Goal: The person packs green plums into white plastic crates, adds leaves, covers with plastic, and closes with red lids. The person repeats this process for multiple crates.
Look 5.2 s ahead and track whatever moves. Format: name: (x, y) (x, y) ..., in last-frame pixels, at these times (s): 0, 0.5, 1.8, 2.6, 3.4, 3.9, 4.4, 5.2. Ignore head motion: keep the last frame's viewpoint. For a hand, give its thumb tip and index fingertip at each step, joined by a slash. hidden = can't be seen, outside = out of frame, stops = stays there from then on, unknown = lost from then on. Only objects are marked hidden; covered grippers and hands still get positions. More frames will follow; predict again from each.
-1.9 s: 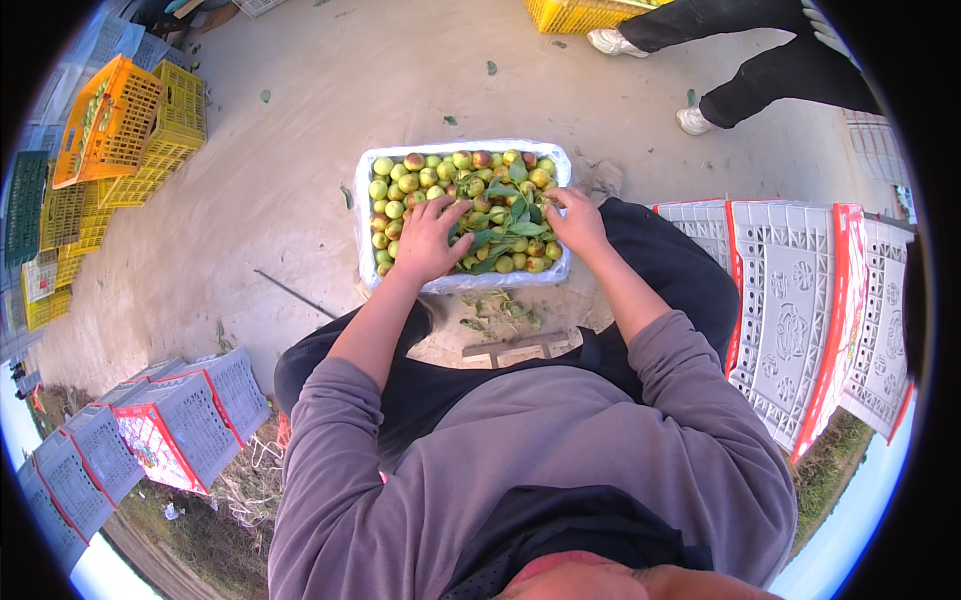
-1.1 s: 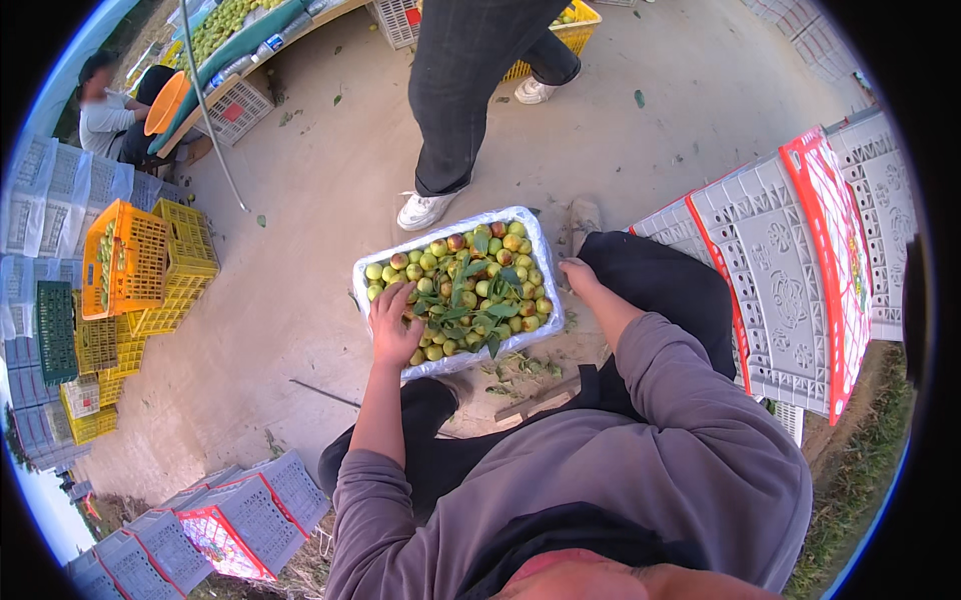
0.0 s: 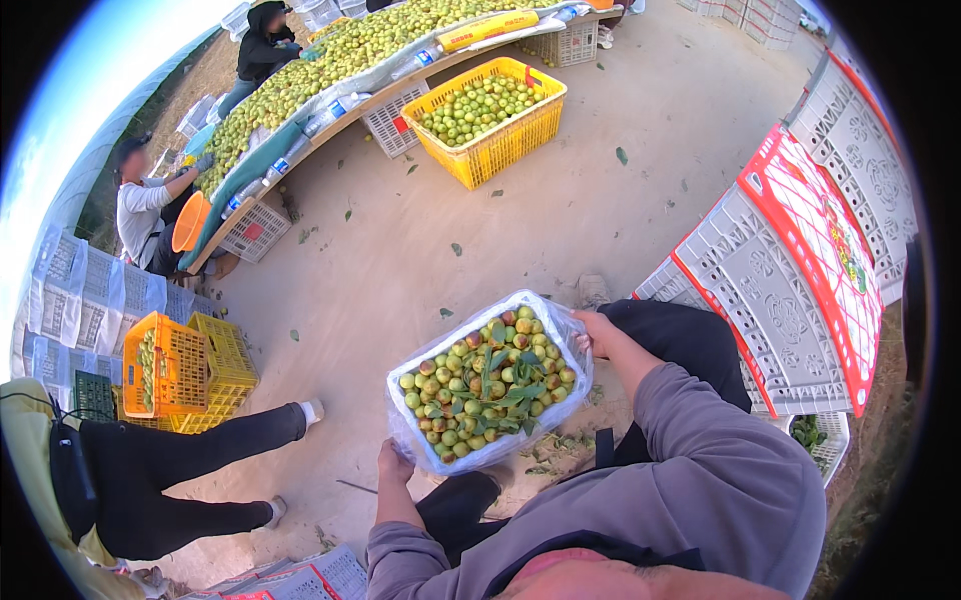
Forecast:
clear plastic liner bag: (488, 381) (485, 393) (487, 401) (500, 390) (493, 393) (479, 387) (466, 391) (466, 391)
left hand: (393, 433)/(403, 432) (385, 429)/(381, 422) (538, 412)/(532, 378) (501, 388)/(496, 382) (479, 427)/(493, 425) (428, 366)/(446, 362) (420, 423)/(433, 423) (407, 380)/(405, 382)
right hand: (569, 317)/(568, 324) (578, 312)/(569, 300) (591, 321)/(582, 299) (476, 390)/(469, 386) (537, 394)/(527, 390) (508, 405)/(501, 397) (578, 328)/(575, 330) (567, 322)/(564, 330)

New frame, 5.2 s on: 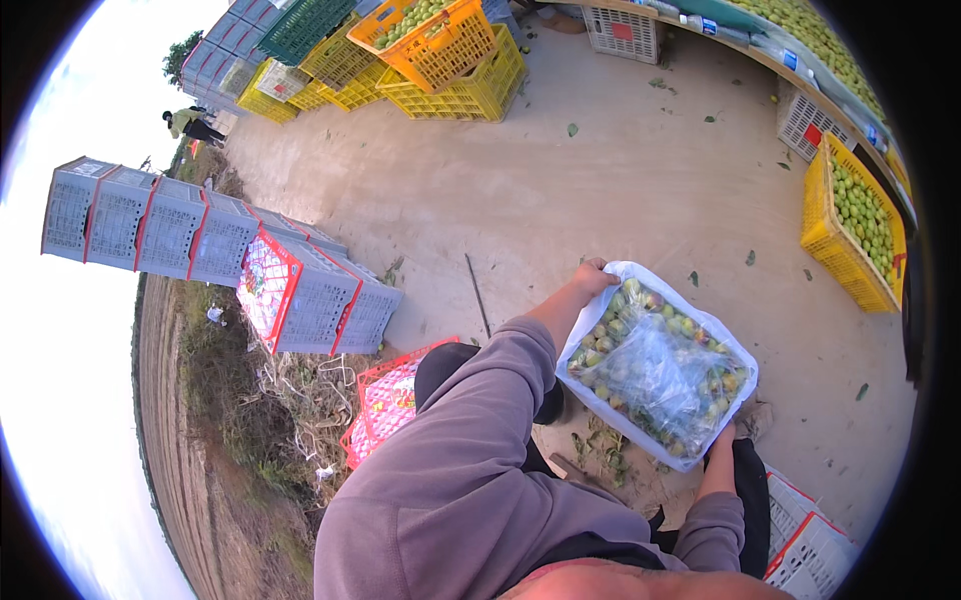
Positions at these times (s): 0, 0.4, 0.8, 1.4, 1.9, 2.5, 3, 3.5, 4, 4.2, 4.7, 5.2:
white fabric liner bag: (656, 366) (657, 367) (659, 367) (668, 357) (661, 369) (659, 365) (659, 364) (657, 366) (659, 365) (660, 369) (668, 370) (674, 376)
left hand: (620, 278)/(614, 275) (619, 277)/(615, 272) (584, 337)/(580, 317) (556, 285)/(558, 282) (593, 286)/(597, 243) (610, 338)/(618, 337) (622, 351)/(625, 342) (614, 364)/(628, 350) (623, 348)/(631, 341) (572, 299)/(575, 279) (632, 347)/(639, 325) (650, 388)/(664, 352)
right hand: (722, 406)/(713, 404) (758, 392)/(749, 382) (729, 431)/(734, 417) (778, 431)/(776, 428) (763, 428)/(787, 418) (709, 396)/(708, 388) (694, 410)/(699, 402) (701, 394)/(710, 388) (638, 388)/(651, 354) (642, 381)/(657, 348) (643, 380)/(657, 351) (712, 451)/(715, 456)

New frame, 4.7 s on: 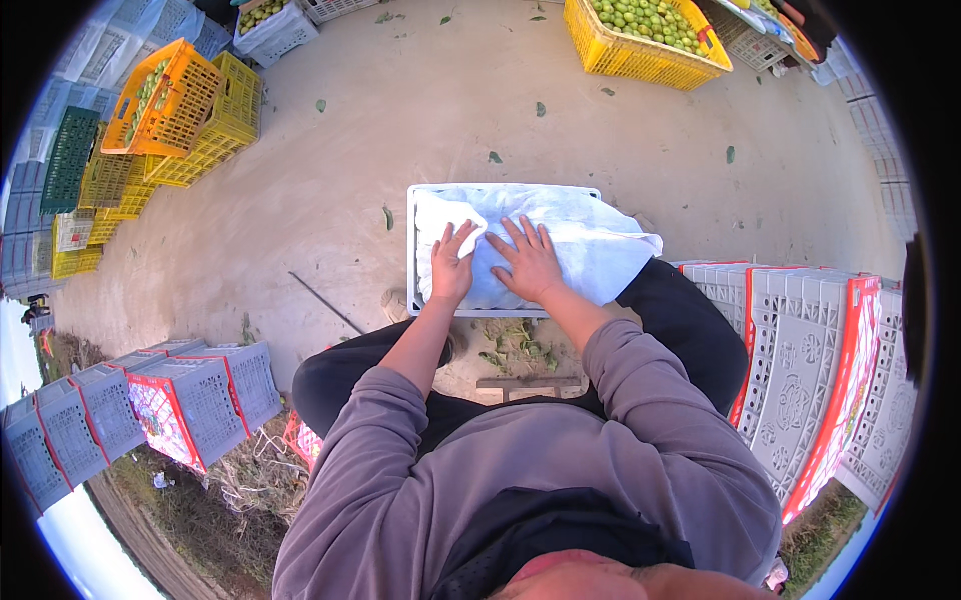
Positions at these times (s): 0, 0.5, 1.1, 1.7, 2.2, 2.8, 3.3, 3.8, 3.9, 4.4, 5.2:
white fabric liner bag: (518, 246) (527, 247) (497, 237) (509, 231) (507, 234) hidden hidden hidden hidden hidden hidden
red lattice lid with fruit label: hidden hidden (316, 430) (335, 417) (282, 450) (516, 253) (526, 257) (514, 250) (510, 252) (508, 254) (514, 248)
left hand: (468, 249)/(463, 227) (510, 271)/(501, 234) (503, 268)/(506, 236) (381, 436)/(366, 418) (276, 452)/(271, 441) (514, 312)/(522, 283) (489, 231)/(488, 197) (452, 190)/(439, 192) (441, 190)/(432, 191) (399, 219)/(404, 224) (416, 243)/(415, 253)
right hand: (498, 270)/(493, 237) (611, 284)/(620, 285) (534, 274)/(528, 236) (534, 271)/(532, 230) (525, 271)/(535, 228) (518, 330)/(519, 295) (571, 242)/(569, 214) (553, 190)/(561, 195) (552, 192)/(559, 195) (551, 189)/(558, 196) (606, 204)/(605, 209)

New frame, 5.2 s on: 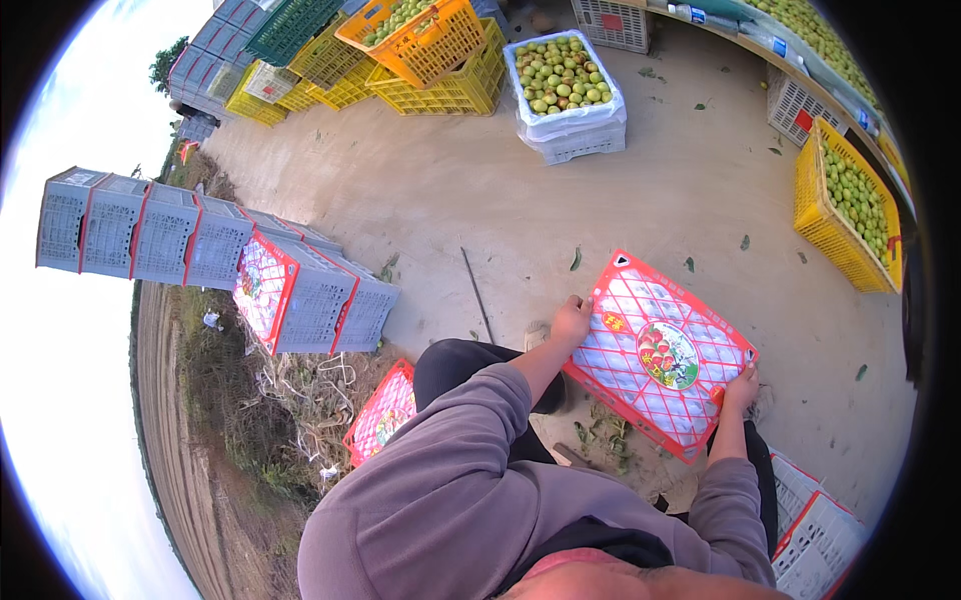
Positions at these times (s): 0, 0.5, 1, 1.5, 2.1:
white plastic crate of green plums: (661, 357) (661, 357) (652, 349) (656, 351) (652, 339)
red lattice lid with fruit label: (665, 355) (665, 353) (653, 345) (659, 349) (651, 335)
left hand: (590, 298)/(582, 305) (581, 298)/(576, 309) (569, 294)/(565, 305) (577, 297)/(572, 307) (556, 310)/(553, 324)
right hand: (751, 361)/(747, 364) (754, 356)/(749, 360) (753, 347)/(747, 354) (744, 356)/(740, 362) (717, 392)/(709, 402)

